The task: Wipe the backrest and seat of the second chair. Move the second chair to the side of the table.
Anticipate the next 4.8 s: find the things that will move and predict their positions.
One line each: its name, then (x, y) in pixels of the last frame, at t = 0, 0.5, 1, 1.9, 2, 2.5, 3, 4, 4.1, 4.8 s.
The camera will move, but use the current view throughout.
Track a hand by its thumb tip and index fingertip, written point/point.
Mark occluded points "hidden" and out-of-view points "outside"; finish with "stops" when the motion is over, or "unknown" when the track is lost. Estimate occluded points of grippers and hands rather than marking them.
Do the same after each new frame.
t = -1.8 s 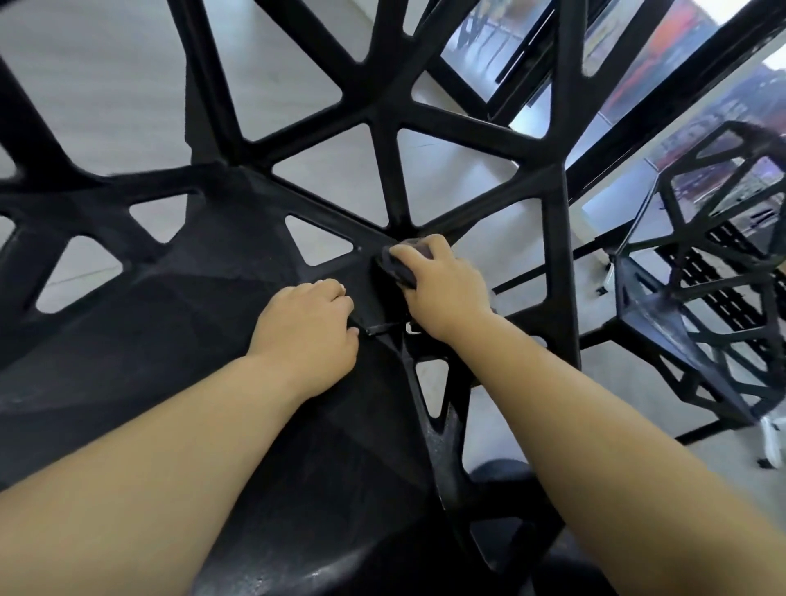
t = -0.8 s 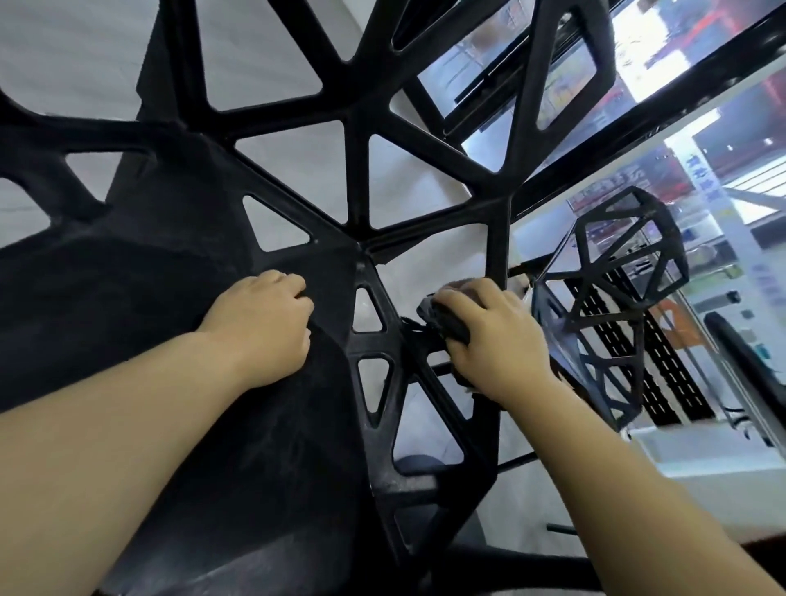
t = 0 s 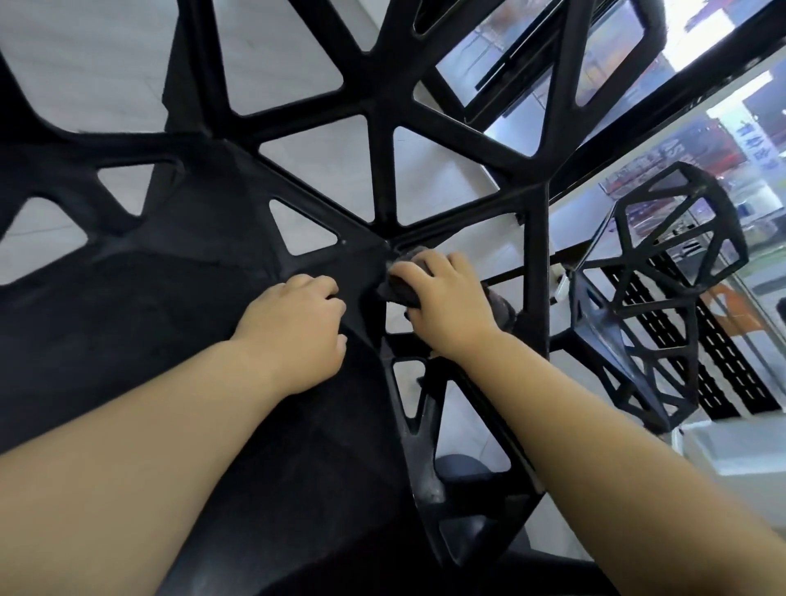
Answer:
gray and yellow cleaning cloth: (405, 285) (399, 344) (344, 230) (390, 326) (412, 344) (393, 442) (390, 513) hidden hidden hidden
left hand: (355, 323)/(350, 300) (329, 312)/(334, 310) (296, 290)/(298, 278) (306, 300)/(295, 296) (315, 312)/(304, 300) (301, 437)/(301, 397) (243, 481)/(242, 443) unknown
right hand: (416, 304)/(395, 271) (409, 357)/(385, 326) (352, 236)/(340, 205) (403, 333)/(379, 298) (431, 354)/(412, 314) (403, 473)/(389, 420) (399, 548)/(380, 478) unknown

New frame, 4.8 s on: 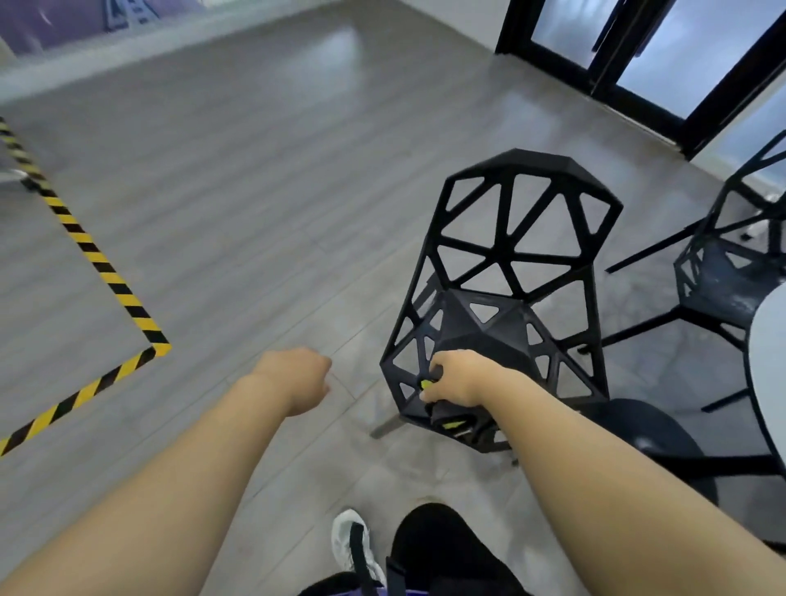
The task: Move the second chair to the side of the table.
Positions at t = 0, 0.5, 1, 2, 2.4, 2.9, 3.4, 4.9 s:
gray and yellow cleaning cloth: (457, 418) (413, 313) (413, 212) (502, 166) (504, 166) (501, 168) (498, 174) (600, 232)
black lattice chair: (494, 301) (494, 301) (494, 301) (494, 301) (500, 334) (488, 338) (508, 329) (495, 516)
left hand: (328, 375)/(321, 364) (274, 269)/(268, 264) (306, 155)/(303, 158) (485, 113)/(489, 121) (546, 137)/(576, 148) (565, 173)/(571, 193) (555, 161)/(556, 176) (591, 158)/(597, 169)
right hand: (418, 393)/(430, 370) (381, 292)/(395, 279) (389, 191)/(408, 191) (493, 147)/(517, 165) (491, 147)/(516, 173) (492, 158)/(512, 174) (490, 166)/(510, 176) (609, 221)/(623, 226)

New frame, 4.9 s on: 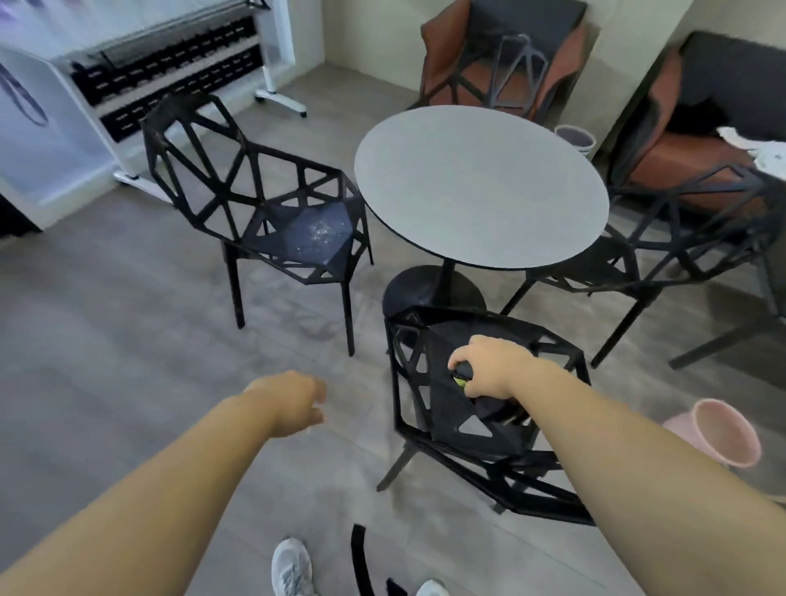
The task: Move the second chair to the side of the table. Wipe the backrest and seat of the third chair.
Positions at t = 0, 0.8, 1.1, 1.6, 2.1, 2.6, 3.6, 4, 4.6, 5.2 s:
gray and yellow cleaning cloth: (479, 398) (281, 240) (263, 173) (225, 145) (205, 149) (188, 153) (106, 94) (142, 81) (131, 90) (131, 97)
black lattice chair: (270, 215) (270, 215) (270, 215) (270, 215) (261, 218) (244, 233) (223, 210) (216, 205) (213, 192) (207, 179)
left hand: (325, 411)/(323, 395) (153, 272)/(157, 268) (161, 217)/(161, 219) (144, 177)/(134, 174) (152, 166)/(149, 170) (117, 162)/(119, 162) (92, 132)/(98, 133) (93, 132)/(96, 138) (96, 140)/(101, 143) (97, 148)/(105, 152)
right hand: (463, 388)/(445, 368) (265, 233)/(253, 219) (256, 177)/(246, 160) (220, 152)/(218, 132) (199, 157)/(202, 142) (186, 160)/(191, 141) (104, 107)/(100, 85) (138, 89)/(140, 64) (129, 103)/(126, 72) (136, 106)/(124, 78)

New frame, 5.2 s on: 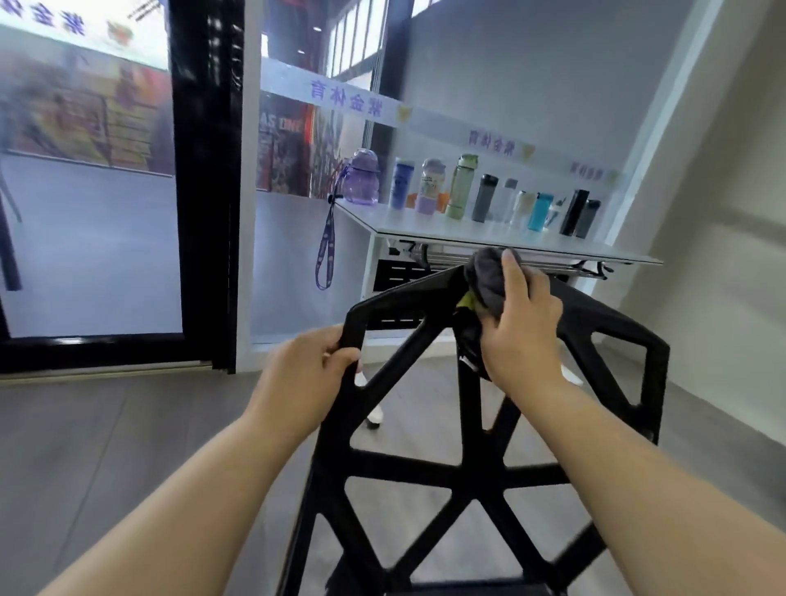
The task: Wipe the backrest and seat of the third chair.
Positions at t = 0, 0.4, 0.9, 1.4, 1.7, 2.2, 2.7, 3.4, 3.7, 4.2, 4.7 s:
gray and yellow cleaning cloth: (488, 285) (424, 286) (548, 290) (636, 326) (597, 324) (665, 334) (624, 453) (548, 315) (528, 367) (505, 441) (507, 458)
black lattice chair: (479, 473) (480, 479) (492, 476) (503, 477) (502, 484) (491, 481) (487, 489) (483, 480) (483, 485) (472, 483) (472, 490)
left hand: (350, 346)/(358, 363) (349, 346)/(364, 343) (409, 329)/(399, 274) (445, 328)/(410, 270) (442, 333)/(409, 260) (470, 456)/(446, 448) (442, 449)/(442, 463) (451, 447)/(447, 460) (449, 451)/(447, 463) (451, 454)/(451, 459) (426, 492)/(438, 488)
right hand: (483, 303)/(503, 248) (454, 329)/(441, 262) (542, 312)/(553, 252) (614, 348)/(648, 298) (585, 371)/(597, 309) (653, 375)/(676, 319) (621, 510)/(625, 443) (556, 371)/(544, 313) (549, 425)/(527, 366) (522, 482)/(495, 437) (521, 517)/(502, 455)

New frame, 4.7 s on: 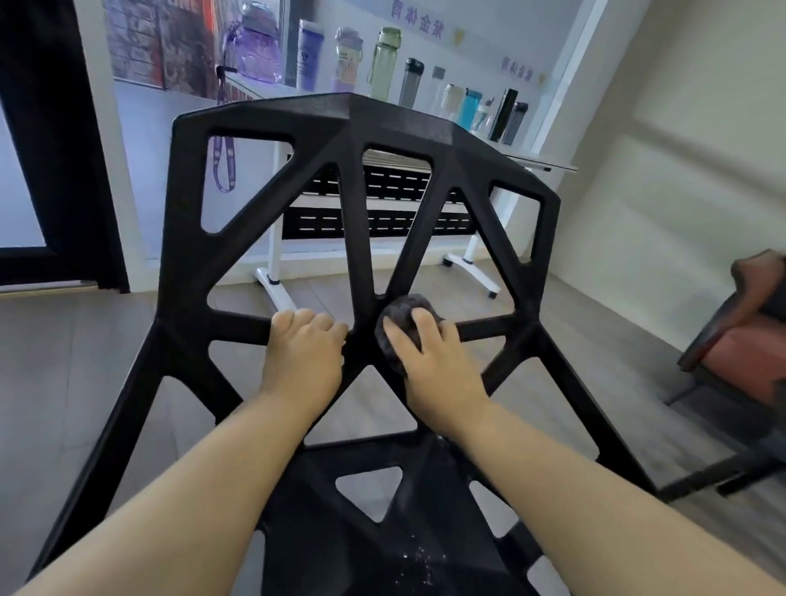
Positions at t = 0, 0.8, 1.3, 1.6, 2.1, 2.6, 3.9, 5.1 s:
gray and yellow cleaning cloth: (403, 324) (486, 342) (389, 351) (420, 332) (409, 395) (413, 397) (444, 416) (362, 374)
black lattice chair: (366, 356) (378, 357) (363, 358) (368, 355) (373, 366) (370, 363) (378, 379) (370, 411)
left hand: (318, 363)/(330, 358) (324, 351)/(340, 331) (338, 340)/(356, 317) (327, 344)/(353, 312) (330, 383)/(342, 321) (311, 423)/(310, 396) (323, 444)/(325, 387) (168, 346)/(164, 317)
right hand: (415, 376)/(397, 322) (479, 344)/(508, 310) (396, 392)/(377, 344) (414, 377)/(412, 321) (418, 455)/(408, 395) (411, 451)/(401, 392) (442, 434)/(443, 395) (361, 415)/(365, 353)

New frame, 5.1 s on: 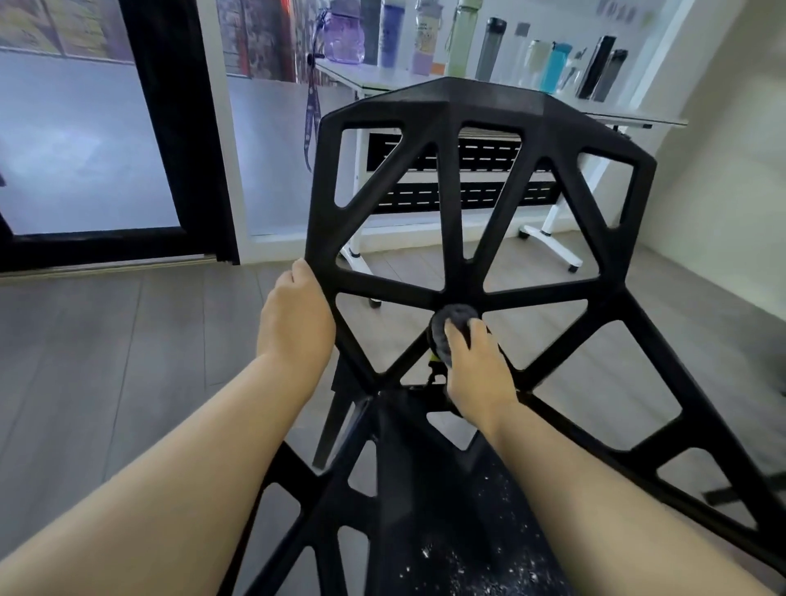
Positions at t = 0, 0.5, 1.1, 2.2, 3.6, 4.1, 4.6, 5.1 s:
gray and yellow cleaning cloth: (450, 329) (415, 353) (351, 301) (371, 378) (319, 253) (316, 158) (461, 161) (485, 228)
black lattice chair: (461, 356) (464, 356) (453, 347) (449, 358) (457, 343) (444, 340) (455, 328) (459, 326)
left hand: (309, 296)/(304, 275) (303, 296)/(297, 264) (287, 293)/(299, 280) (291, 301)/(303, 283) (300, 307)/(307, 291) (294, 306)/(299, 279) (328, 333)/(347, 295) (376, 274)/(375, 285)
right hand: (448, 364)/(452, 312) (410, 381)/(414, 335) (356, 318)/(359, 271) (385, 380)/(370, 333) (343, 281)/(327, 224) (330, 208)/(309, 160) (461, 184)/(462, 137) (500, 258)/(488, 219)

